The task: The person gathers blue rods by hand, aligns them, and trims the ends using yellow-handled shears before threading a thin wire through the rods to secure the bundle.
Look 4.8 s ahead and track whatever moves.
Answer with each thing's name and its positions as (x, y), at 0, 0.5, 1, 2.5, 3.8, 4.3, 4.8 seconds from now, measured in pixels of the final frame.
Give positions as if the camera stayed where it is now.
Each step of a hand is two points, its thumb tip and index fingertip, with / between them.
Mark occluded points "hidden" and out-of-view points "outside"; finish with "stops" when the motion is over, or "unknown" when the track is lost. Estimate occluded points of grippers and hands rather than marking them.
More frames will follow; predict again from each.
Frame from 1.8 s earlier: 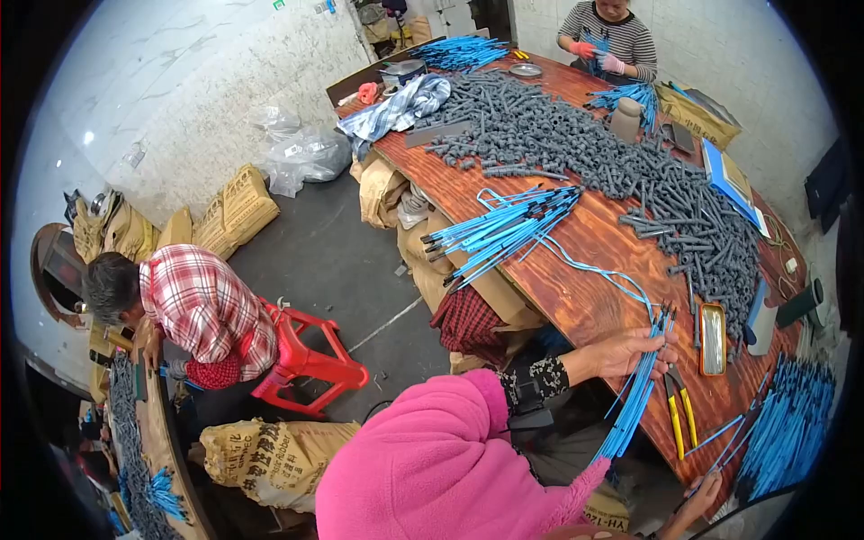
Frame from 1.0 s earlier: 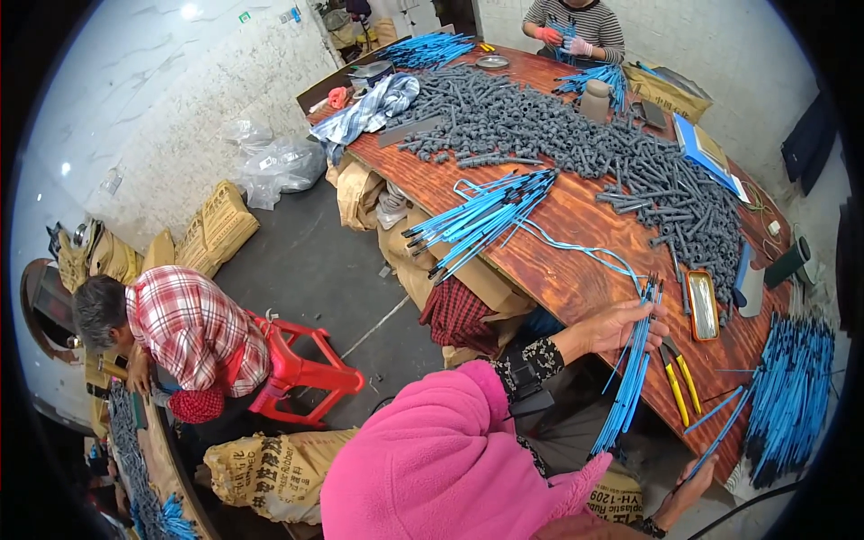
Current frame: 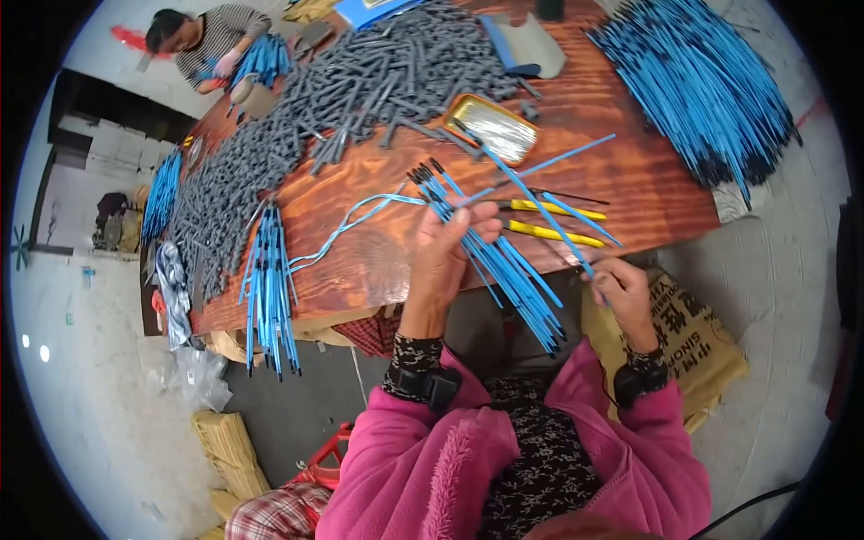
bundle of blue rods with black tips: (489, 252) (495, 256) (487, 272) (473, 270) (470, 275) stops
small bunch of blue rods: (529, 197) (528, 230) (516, 256) hidden hidden hidden hidden
left hand: (460, 214)/(464, 199) (460, 197)/(465, 182) (459, 216)/(459, 202) (458, 234)/(461, 198) (447, 214)/(445, 199) stops
right hand: (599, 270)/(588, 280) (585, 306)/(581, 305) (551, 320)/(556, 322) (525, 286)/(529, 275) (696, 133)/(703, 122) (699, 110)/(705, 109) (693, 117)/(697, 122)

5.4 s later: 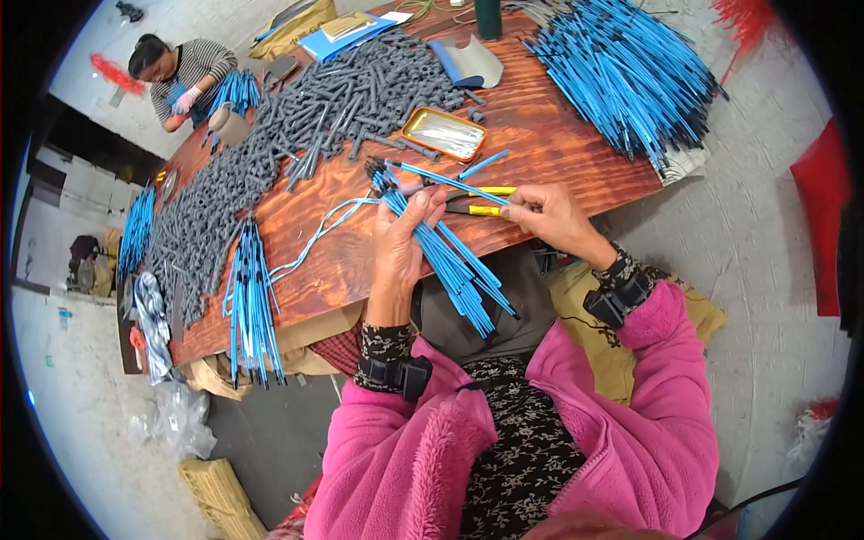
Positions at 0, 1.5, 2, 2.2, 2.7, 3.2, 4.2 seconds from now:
bundle of blue rods with black tips: (439, 247) (438, 253) (433, 247) (435, 253) (427, 245) (434, 246) (414, 253)
small bunch of blue rods: (452, 182) (448, 224) (430, 203) (452, 224) (438, 197) (468, 237) hidden
left hand: (419, 195)/(414, 185) (399, 193)/(402, 192) (397, 200)/(401, 198) (401, 203)/(405, 197) (401, 197)/(407, 190) (393, 195)/(401, 184) (406, 235)/(413, 203)
right hand: (507, 212)/(513, 217) (489, 260)/(513, 261) (484, 240)/(502, 240) (486, 247)/(501, 246) (494, 239)/(509, 240) (482, 253)/(487, 250) (427, 314)/(417, 282)

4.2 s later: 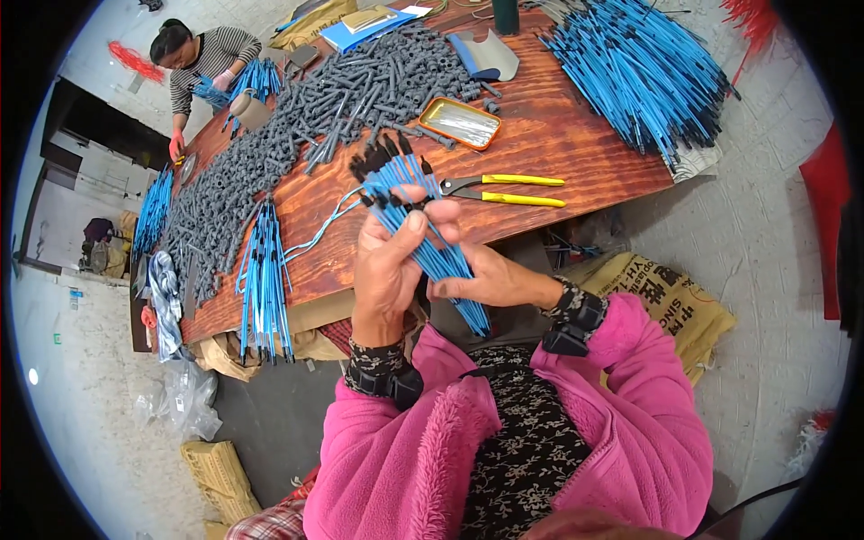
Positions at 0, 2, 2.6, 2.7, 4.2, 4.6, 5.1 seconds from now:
bundle of blue rods with black tips: (424, 232) (443, 238) (434, 233) stops
small bunch of blue rods: hidden hidden hidden hidden (645, 158) (564, 123) (567, 118)
left hand: (416, 212)/(424, 183) (449, 197)/(453, 190) (405, 180)/(410, 172) stops
right hand: (435, 292)/(427, 262) (416, 162)/(407, 162) (636, 105)/(643, 101) (636, 102)/(644, 98) (657, 197)/(664, 196) (586, 163)/(594, 158) (593, 145)/(600, 150)

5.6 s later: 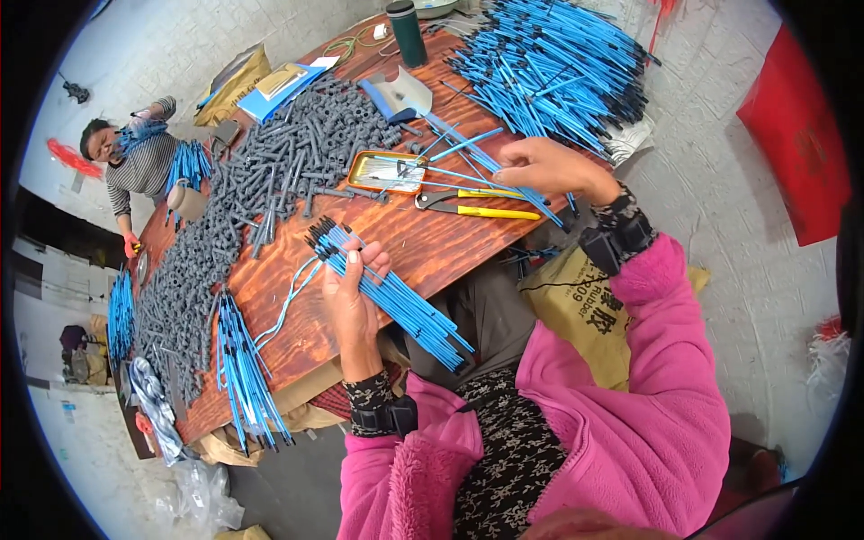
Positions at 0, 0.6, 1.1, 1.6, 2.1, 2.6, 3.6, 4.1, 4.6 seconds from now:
bundle of blue rods with black tips: (391, 296) (394, 296) (395, 297) (396, 293) (389, 296) (386, 296) (377, 325) (397, 297) (395, 298)
small bunch of blue rods: (473, 151) (507, 149) (517, 158) (425, 204) (411, 252) (398, 263) hidden hidden hidden
small bunch of blue rods: hidden hidden hidden (462, 179) (462, 179) (462, 179) (462, 179) (465, 165) (467, 155)
left hand: (351, 253)/(354, 242) (351, 253)/(352, 243) (351, 254)/(352, 243) (354, 248)/(356, 238) (351, 251)/(352, 246) (338, 254)/(342, 248) (358, 326)/(366, 298) (354, 257)/(356, 246) (356, 256)/(359, 245)
right hand: (503, 176)/(519, 180) (528, 153)/(542, 153) (561, 163)/(575, 159) (495, 243)/(502, 240) (466, 278)/(480, 270) (453, 291)/(466, 290) (396, 359)/(383, 304) (503, 192)/(507, 184) (513, 171)/(514, 159)

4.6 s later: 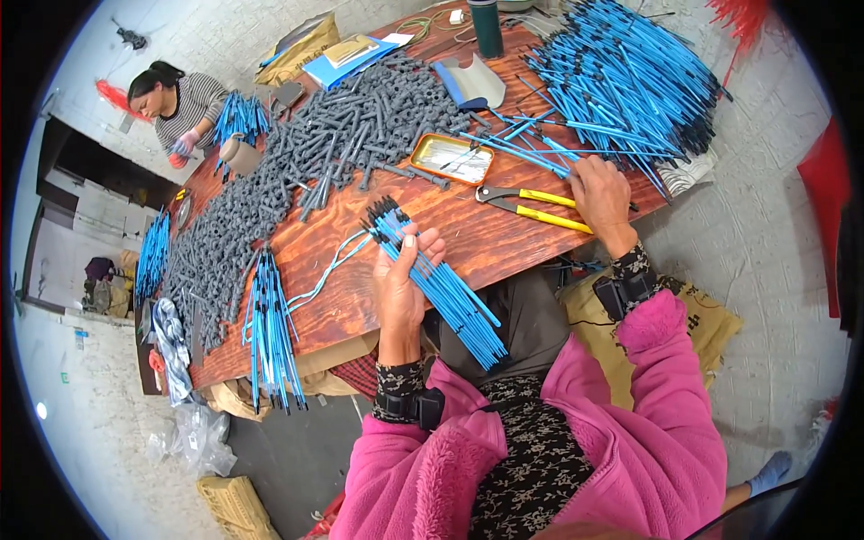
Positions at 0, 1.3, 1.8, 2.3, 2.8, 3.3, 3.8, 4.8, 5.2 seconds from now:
small bunch of blue rods: (533, 157) (502, 111) (512, 118) (493, 193) (442, 233) (438, 234) (445, 237) (453, 251) hidden
left hand: (407, 238)/(411, 228) (401, 241)/(402, 230) (389, 235)/(392, 221) (409, 237)/(406, 226) (409, 238)/(404, 234) (414, 243)/(405, 236) (409, 234)/(406, 228) (421, 247)/(413, 233) (419, 257)/(422, 235)
right hand: (575, 180)/(577, 167) (553, 133)/(551, 129) (548, 147)/(533, 147) (551, 198)/(539, 198) (503, 249)/(504, 251) (481, 276)/(486, 279) (499, 279)/(513, 281) (501, 293)/(513, 290) (494, 308)/(502, 305)

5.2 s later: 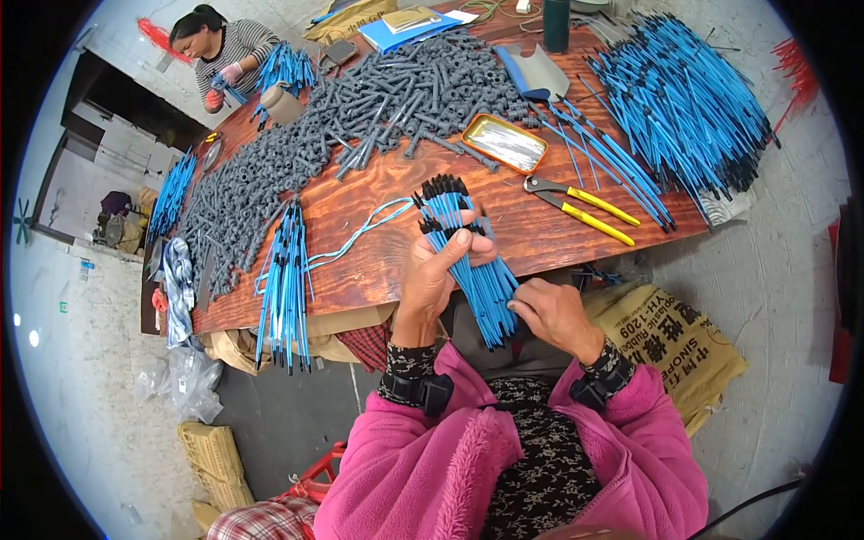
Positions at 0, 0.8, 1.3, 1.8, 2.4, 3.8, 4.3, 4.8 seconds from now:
bundle of blue rods with black tips: (471, 262) (476, 265) (481, 268) (481, 265) (481, 265) (482, 259) (445, 283) (472, 303)
left hand: (462, 235)/(466, 214) (487, 229)/(490, 212) (488, 229)/(491, 212) (485, 224)/(490, 210) (487, 227)/(491, 216) (489, 246)/(496, 231) (462, 300)/(468, 273) (476, 282)/(480, 269)
right hand: (522, 302)/(530, 300) (512, 214)/(514, 193) (474, 209)/(488, 218) (473, 201)/(489, 219) (472, 209)/(484, 216) (500, 196)/(479, 151) (475, 324)/(450, 295) (469, 342)/(456, 340)

